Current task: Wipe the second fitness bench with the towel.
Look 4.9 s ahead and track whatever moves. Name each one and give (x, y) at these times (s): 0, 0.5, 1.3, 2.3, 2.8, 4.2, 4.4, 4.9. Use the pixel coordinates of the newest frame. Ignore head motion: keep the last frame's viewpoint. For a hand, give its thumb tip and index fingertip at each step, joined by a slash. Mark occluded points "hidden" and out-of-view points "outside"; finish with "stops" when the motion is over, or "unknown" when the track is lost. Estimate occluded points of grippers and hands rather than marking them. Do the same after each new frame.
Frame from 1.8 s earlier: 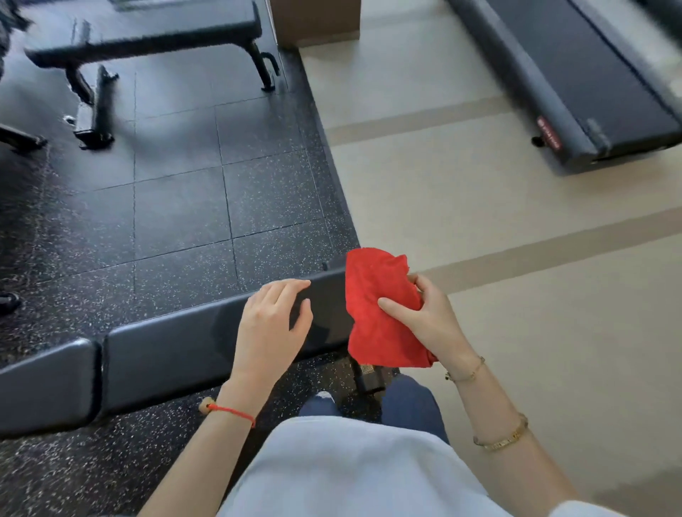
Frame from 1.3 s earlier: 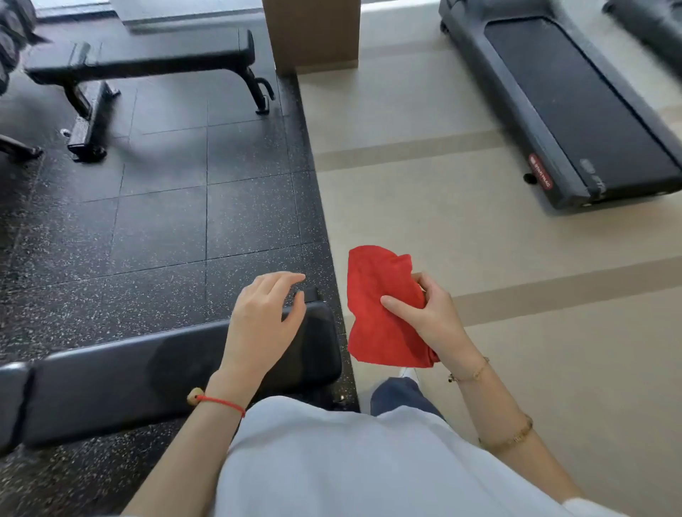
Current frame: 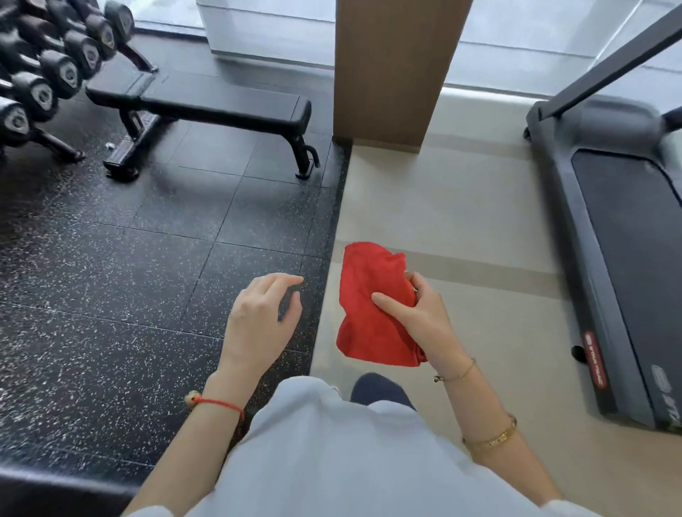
red towel: (377, 304) (310, 155) (205, 22) (242, 40) (259, 94) (263, 95) (245, 103) (247, 100)
left hand: (291, 298)/(296, 284) (244, 152)/(247, 145) (145, 19)/(148, 15) (200, 24)/(203, 19) (230, 92)/(233, 87) (229, 101)/(231, 97) stops
right hand: (374, 297)/(385, 280) (304, 147)/(314, 141) (199, 14)/(210, 13) (238, 35)/(247, 37) (255, 93)/(263, 89) (252, 96)/(254, 88) (236, 107)/(235, 99) (238, 104)/(238, 96)

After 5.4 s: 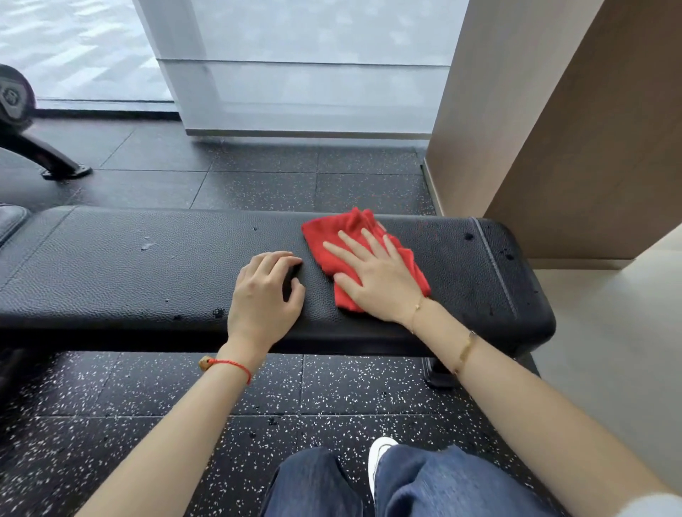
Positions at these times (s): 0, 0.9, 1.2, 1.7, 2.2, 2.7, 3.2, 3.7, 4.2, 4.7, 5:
red towel: (363, 259) (478, 247) (485, 273) (496, 252) (490, 252) (494, 265) (493, 286) (467, 274) (464, 264) (468, 246) (478, 280)
left hand: (294, 281)/(296, 265) (375, 283)/(372, 268) (375, 282)/(373, 268) (376, 283)/(373, 268) (377, 284)/(374, 269) (375, 284)/(374, 268) stops
right hand: (337, 274)/(328, 241) (449, 246)/(454, 222) (452, 280)/(457, 248) (458, 254)/(467, 226) (457, 252)/(461, 225) (467, 267)/(467, 238) (470, 297)/(462, 264) (440, 287)/(429, 253) (434, 273)/(429, 238) (439, 246)/(435, 221) (456, 291)/(447, 256)

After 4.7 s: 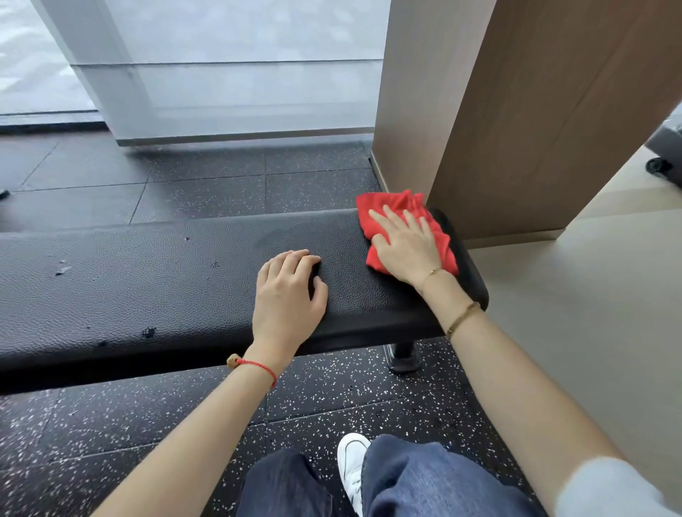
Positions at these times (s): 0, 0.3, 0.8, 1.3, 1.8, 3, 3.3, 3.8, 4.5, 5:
red towel: (404, 232) (414, 264) (343, 263) (307, 238) (332, 230) (427, 265) (439, 264) (409, 268) (379, 272) (346, 281)
left hand: (314, 280)/(313, 263) (311, 283)/(310, 265) (262, 290)/(255, 269) (258, 291)/(254, 268) stops
right hand: (376, 235)/(371, 211) (395, 277)/(384, 244) (319, 282)/(302, 248) (281, 251)/(268, 225) (303, 239)/(293, 213) (399, 271)/(398, 239) (414, 268)/(413, 239) (386, 284)/(376, 249) (358, 288)/(347, 253) (320, 304)/(307, 266)

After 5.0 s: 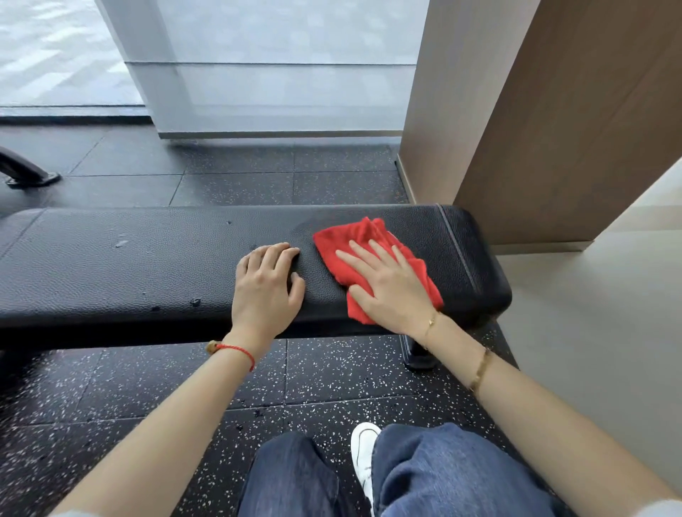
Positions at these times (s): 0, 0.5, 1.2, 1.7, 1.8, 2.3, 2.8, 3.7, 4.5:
red towel: (376, 269) (401, 234) (439, 227) (368, 248) (345, 233) (302, 242) (277, 223) (242, 248) (215, 277)
left hand: (292, 274)/(292, 255) (293, 274)/(291, 256) (293, 274)/(292, 256) (284, 271)/(285, 252) (265, 266)/(268, 248) (139, 277)/(144, 259) (131, 266)/(149, 250) (118, 265)/(141, 256) (124, 275)/(137, 261)
right hand: (351, 288)/(340, 253) (371, 236)/(370, 211) (411, 225)/(408, 204) (342, 256)/(330, 228) (319, 240)/(309, 215) (279, 250)/(267, 224) (257, 240)/(243, 211) (209, 251)/(213, 223) (186, 293)/(185, 253)

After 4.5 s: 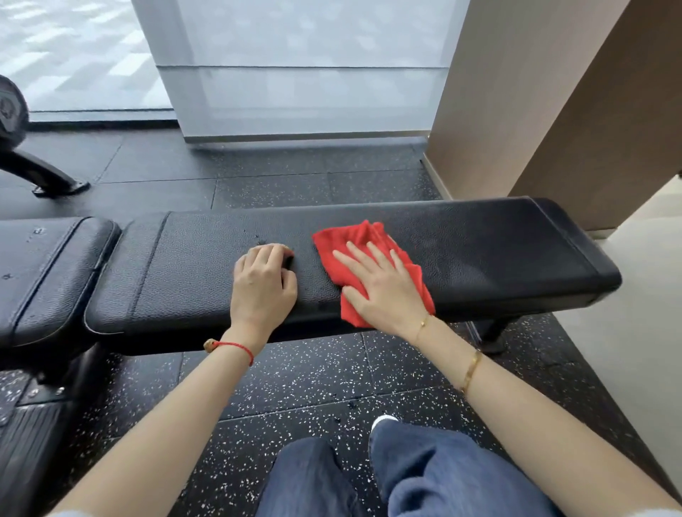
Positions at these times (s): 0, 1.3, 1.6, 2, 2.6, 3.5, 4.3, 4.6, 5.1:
red towel: (372, 272) (268, 257) (326, 220) (298, 267) (339, 268) (338, 231) (293, 228) (312, 250) (289, 264)
left hand: (283, 274)/(287, 260) (212, 275)/(209, 257) stops
right hand: (346, 288)/(337, 251) (242, 277)/(225, 246) (298, 225)/(296, 201) (276, 288)/(260, 253) (312, 284)/(302, 250) (311, 236)/(305, 212) (263, 235)/(256, 210) (295, 266)/(278, 236) (265, 284)/(248, 252)

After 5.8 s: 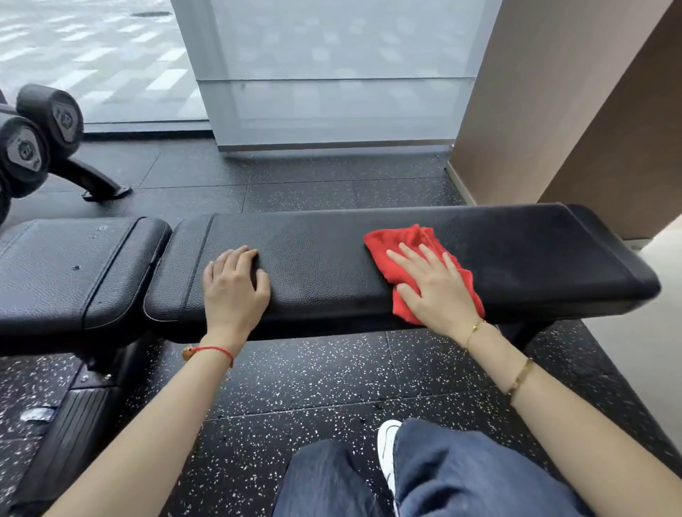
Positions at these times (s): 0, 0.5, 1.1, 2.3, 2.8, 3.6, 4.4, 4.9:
red towel: (422, 273) (436, 276) (439, 269) (436, 231) (444, 232) (389, 248) (363, 247) (356, 234)
left hand: (261, 273)/(251, 254) (368, 267)/(366, 248) (371, 270)/(368, 255) (370, 270)/(368, 255) (321, 265)/(324, 250) (283, 270)/(283, 255) stops
right hand: (400, 284)/(391, 252) (415, 290)/(405, 256) (414, 282)/(404, 249) (410, 229)/(409, 208) (420, 232)/(417, 210) (360, 251)/(356, 225) (337, 253)/(330, 227) (330, 242)/(324, 216)

